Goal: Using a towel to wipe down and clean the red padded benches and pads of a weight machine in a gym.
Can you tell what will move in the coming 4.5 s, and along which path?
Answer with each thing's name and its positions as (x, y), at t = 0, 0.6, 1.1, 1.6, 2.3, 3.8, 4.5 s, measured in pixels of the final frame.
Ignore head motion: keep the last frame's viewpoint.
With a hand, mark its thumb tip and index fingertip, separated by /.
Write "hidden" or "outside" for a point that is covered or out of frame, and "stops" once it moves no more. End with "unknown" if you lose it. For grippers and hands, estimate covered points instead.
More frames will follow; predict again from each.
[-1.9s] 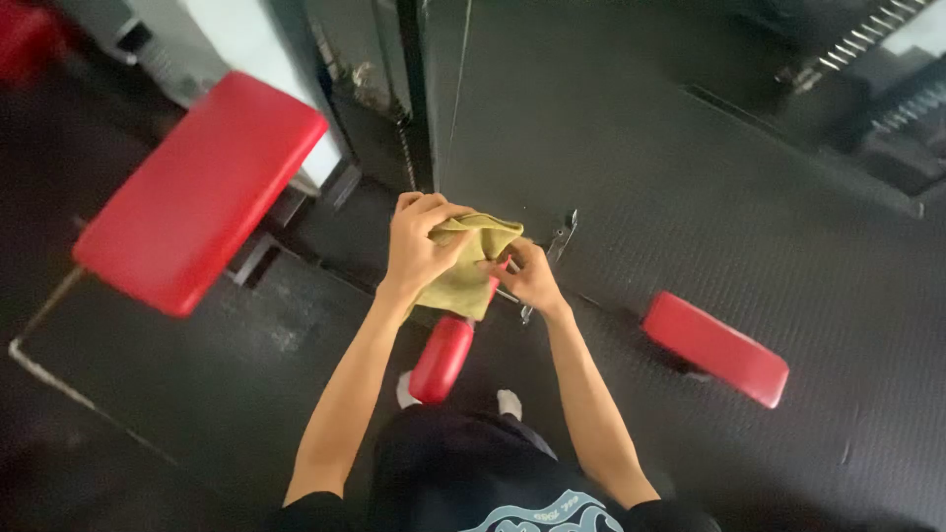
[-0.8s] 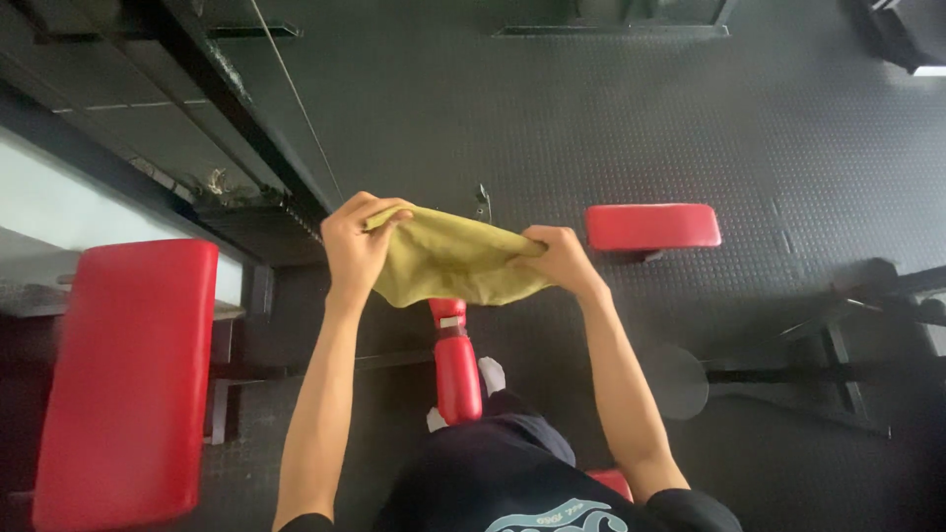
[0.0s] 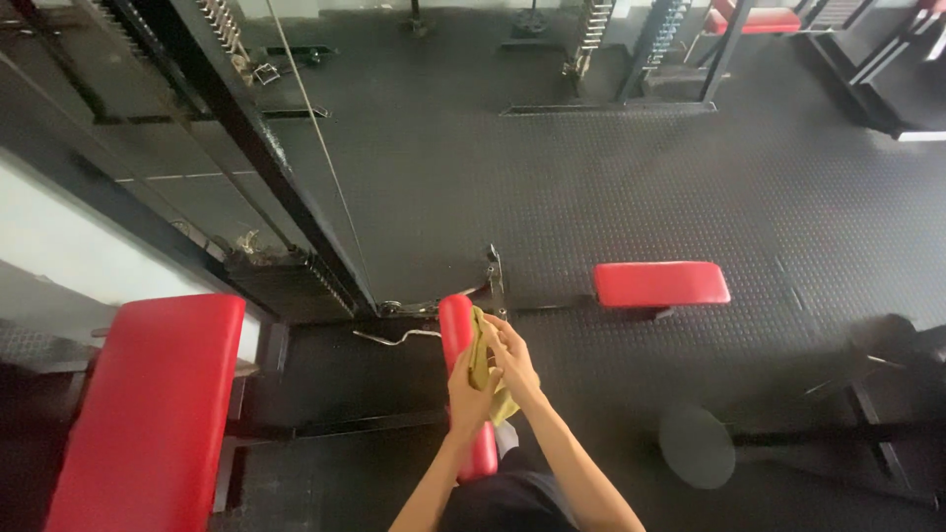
yellow-green towel: (485, 362) (491, 339) (457, 326) (445, 301) (467, 327) (458, 298) (468, 324)
left hand: (506, 371)/(478, 343) (479, 354)/(487, 346) (466, 377)/(444, 354) (484, 355)/(452, 336) (481, 345)/(447, 332) (472, 340)/(444, 324) (475, 339)/(448, 321)
right hand: (490, 328)/(485, 317) (507, 343)/(513, 313) (454, 352)/(445, 340) (446, 288)/(449, 274) (482, 345)/(457, 337) (445, 277)/(452, 245) (480, 329)/(473, 303)

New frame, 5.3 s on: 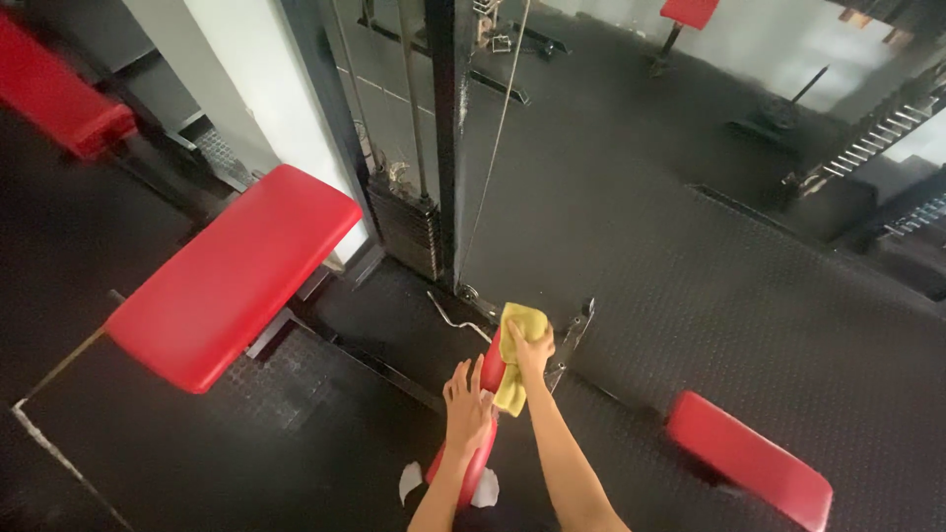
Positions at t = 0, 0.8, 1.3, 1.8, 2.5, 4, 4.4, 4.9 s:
yellow-green towel: (517, 349) (510, 364) (513, 387) (509, 377) (516, 377) (516, 366) (516, 371) (508, 368)
right hand: (509, 324)/(551, 322) (507, 337)/(542, 336) (510, 354)/(509, 378) (495, 366)/(512, 330) (492, 386)/(499, 348) (486, 346)/(517, 310) (487, 390)/(491, 356) (499, 340)/(512, 309)

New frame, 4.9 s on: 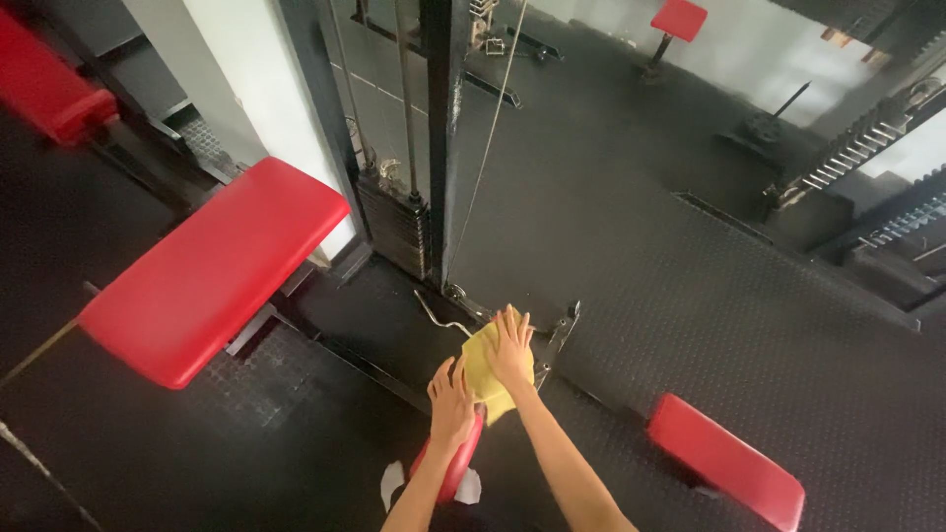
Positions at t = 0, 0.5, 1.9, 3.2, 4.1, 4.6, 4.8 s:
yellow-green towel: (494, 369) (490, 379) (509, 365) (455, 410) (445, 419) (449, 430) (434, 424)
left hand: (475, 387)/(464, 357) (477, 389)/(464, 356) (450, 420)/(433, 405) (417, 439)/(422, 432) (403, 445)/(408, 429) stops
right hand: (486, 341)/(500, 311) (478, 383)/(508, 353) (496, 373)/(513, 339) (439, 450)/(434, 372) (415, 432)/(415, 405) (430, 426)/(419, 415) (425, 454)/(417, 417)

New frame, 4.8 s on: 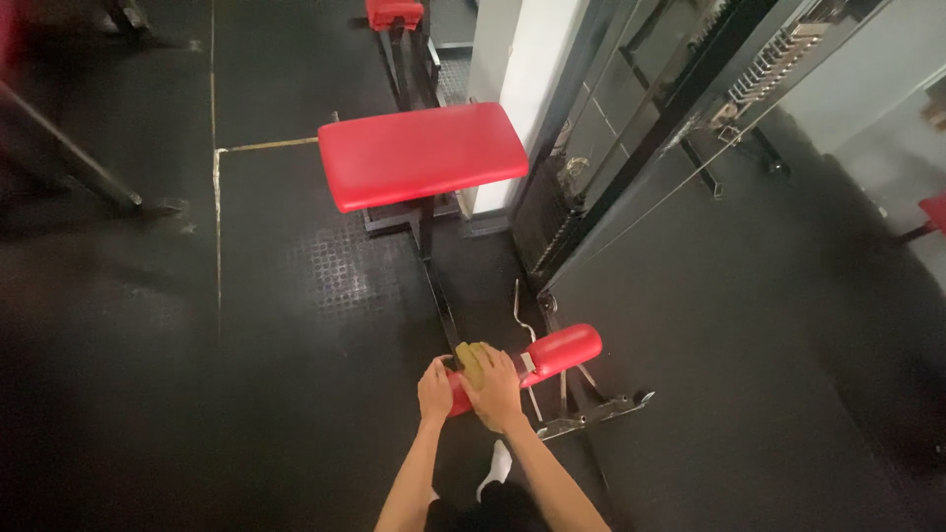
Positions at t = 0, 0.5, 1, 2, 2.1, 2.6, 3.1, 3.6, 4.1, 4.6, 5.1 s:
yellow-green towel: (473, 365) (472, 371) (474, 366) (480, 374) (488, 373) (466, 385) (499, 368) (512, 415) (507, 426) (510, 419) (557, 387)
left hand: (437, 362)/(452, 359) (436, 361)/(449, 359) (437, 360)/(452, 363) (436, 357)/(416, 346) (438, 357)/(422, 348) (438, 360)/(436, 357) (432, 355)/(441, 354) (452, 370)/(453, 356) (503, 412)/(488, 398) (505, 405)/(493, 393) (576, 391)/(521, 365)
right hand: (451, 379)/(466, 350) (462, 394)/(466, 360) (449, 369)/(464, 348) (466, 396)/(462, 373) (472, 400)/(480, 363) (460, 405)/(454, 385) (499, 393)/(494, 368) (500, 416)/(516, 369) (495, 440)/(528, 377) (527, 427)/(528, 414) (555, 421)/(578, 384)

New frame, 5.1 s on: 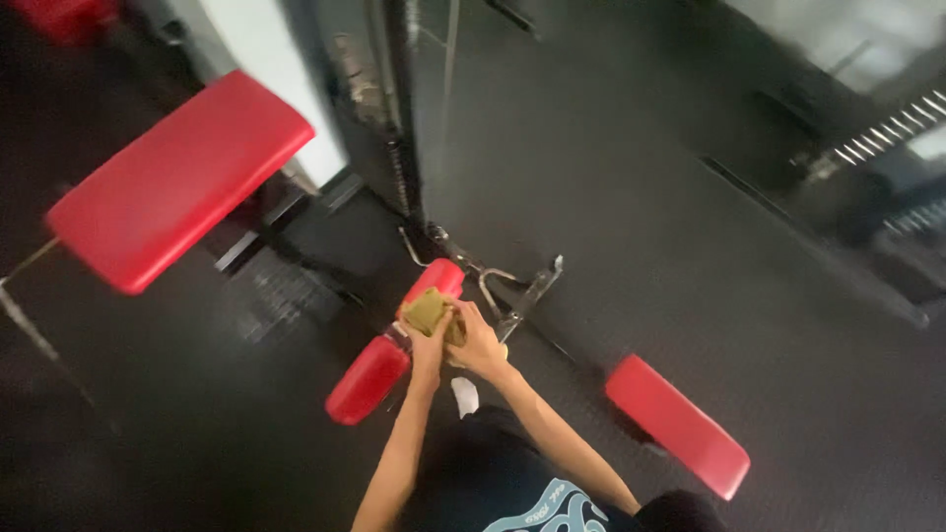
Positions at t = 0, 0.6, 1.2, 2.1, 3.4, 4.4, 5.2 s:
yellow-green towel: (435, 316) (454, 338) (438, 325) (453, 309) (448, 278) (439, 315) (443, 312)
left hand: (453, 309)/(401, 313) (434, 324)/(440, 319) (410, 299)/(408, 301) (409, 318)/(406, 306) (415, 312)/(410, 290) (410, 306)/(404, 286) (405, 291)/(396, 279)
right hand: (443, 349)/(447, 304) (457, 319)/(472, 331) (447, 305)/(442, 295) (414, 307)/(412, 293) (425, 276)/(439, 243) (424, 304)/(459, 278) (445, 312)/(446, 285)

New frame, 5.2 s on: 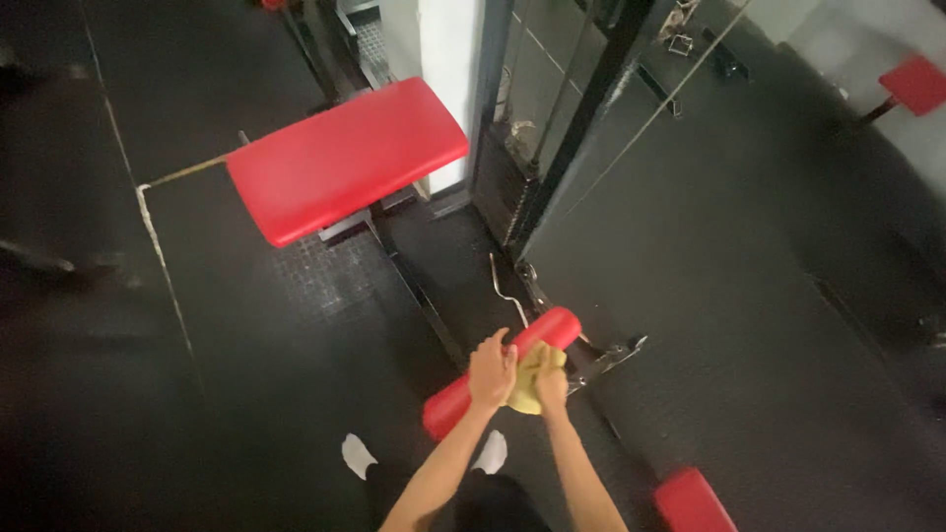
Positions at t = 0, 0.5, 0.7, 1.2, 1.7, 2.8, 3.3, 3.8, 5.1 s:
yellow-green towel: (534, 375) (437, 362) (337, 308) (232, 247) (200, 165) (168, 61) (201, 48) (270, 108) (314, 153)
left hand: (514, 348)/(506, 331) (406, 378)/(407, 359) (343, 347)/(335, 327) (249, 288)/(253, 264) (208, 206)/(222, 185) (144, 82)/(180, 80) (178, 69)/(209, 65) (249, 118)/(267, 114) (324, 137)/(346, 121)
right hand: (537, 376)/(545, 349) (405, 362)/(440, 320) (311, 332)/(347, 279) (203, 267)/(214, 207) (183, 185)/(183, 126) (146, 79)/(177, 32) (180, 59)/(212, 15) (258, 99)/(284, 94) (303, 142)/(326, 134)

